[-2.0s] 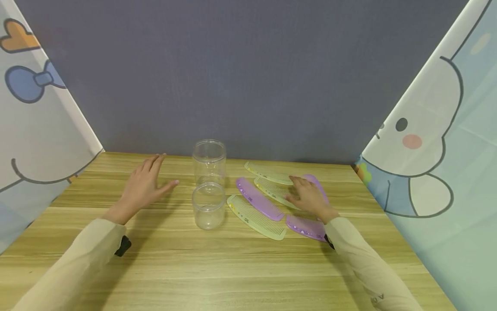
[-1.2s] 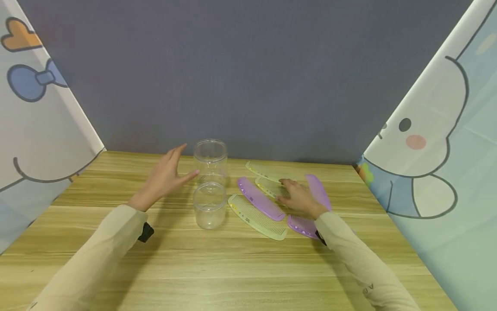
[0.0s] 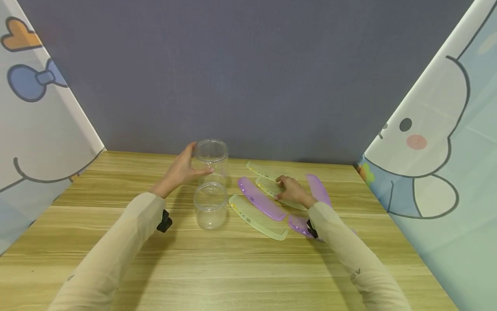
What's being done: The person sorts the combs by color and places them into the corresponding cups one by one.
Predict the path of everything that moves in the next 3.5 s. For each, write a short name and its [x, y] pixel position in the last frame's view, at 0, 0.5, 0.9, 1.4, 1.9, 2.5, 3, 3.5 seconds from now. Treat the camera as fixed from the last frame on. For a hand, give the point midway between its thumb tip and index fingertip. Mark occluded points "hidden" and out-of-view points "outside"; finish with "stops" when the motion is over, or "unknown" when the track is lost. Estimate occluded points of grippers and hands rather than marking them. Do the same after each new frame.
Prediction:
pale green comb: [280, 194] [279, 193] [279, 192] [279, 192] [279, 188] [276, 176] [269, 164] [262, 147]
right hand: [276, 191] [275, 192] [274, 190] [275, 186] [274, 181] [273, 165] [269, 152] [264, 138]

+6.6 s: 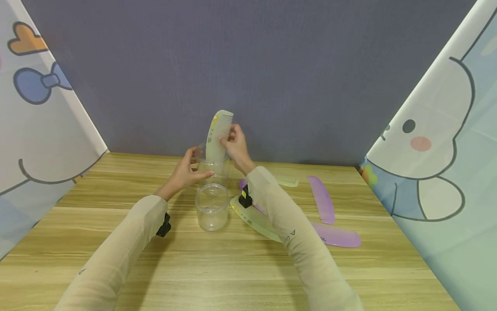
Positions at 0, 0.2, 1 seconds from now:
pale green comb: [216, 143] [217, 145] [216, 156]

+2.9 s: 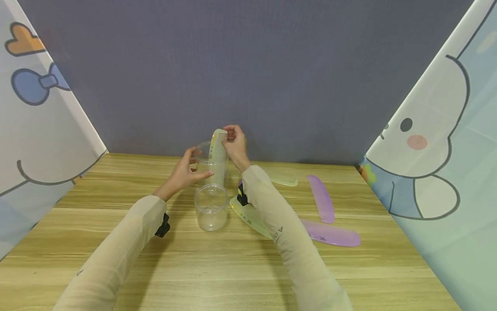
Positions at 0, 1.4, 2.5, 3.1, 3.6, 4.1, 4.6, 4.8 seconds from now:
right hand: [221, 134] [234, 148] [242, 201] [241, 210] [240, 211] [239, 211] stops

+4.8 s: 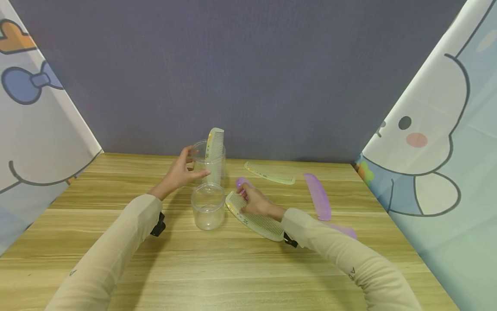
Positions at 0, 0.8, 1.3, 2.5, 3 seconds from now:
pale green comb: [254, 218] [254, 216] [254, 206] [247, 166] [245, 143]
right hand: [237, 206] [236, 201] [237, 188] [245, 145] [247, 122]

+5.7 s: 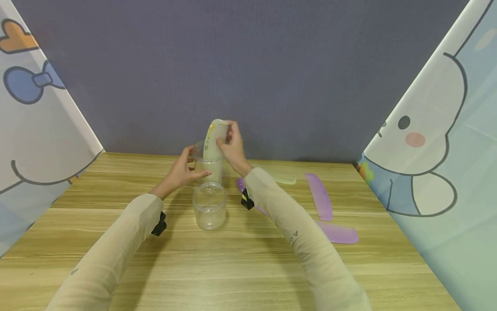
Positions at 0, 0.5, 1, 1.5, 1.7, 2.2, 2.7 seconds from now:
pale green comb: [213, 152] [214, 154] [214, 156] [213, 160] [211, 162] stops

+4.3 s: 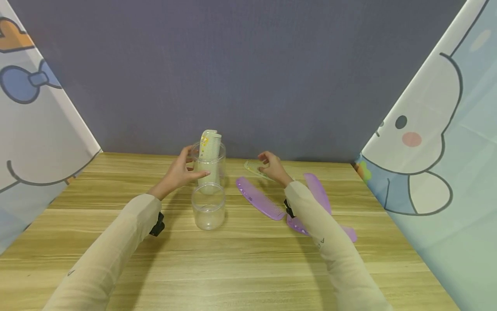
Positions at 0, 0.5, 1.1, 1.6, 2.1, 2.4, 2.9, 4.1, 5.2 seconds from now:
pale green comb: [268, 174] [268, 174] [268, 174] [268, 173] [267, 172] [267, 172] [267, 171] [265, 169] [255, 151]

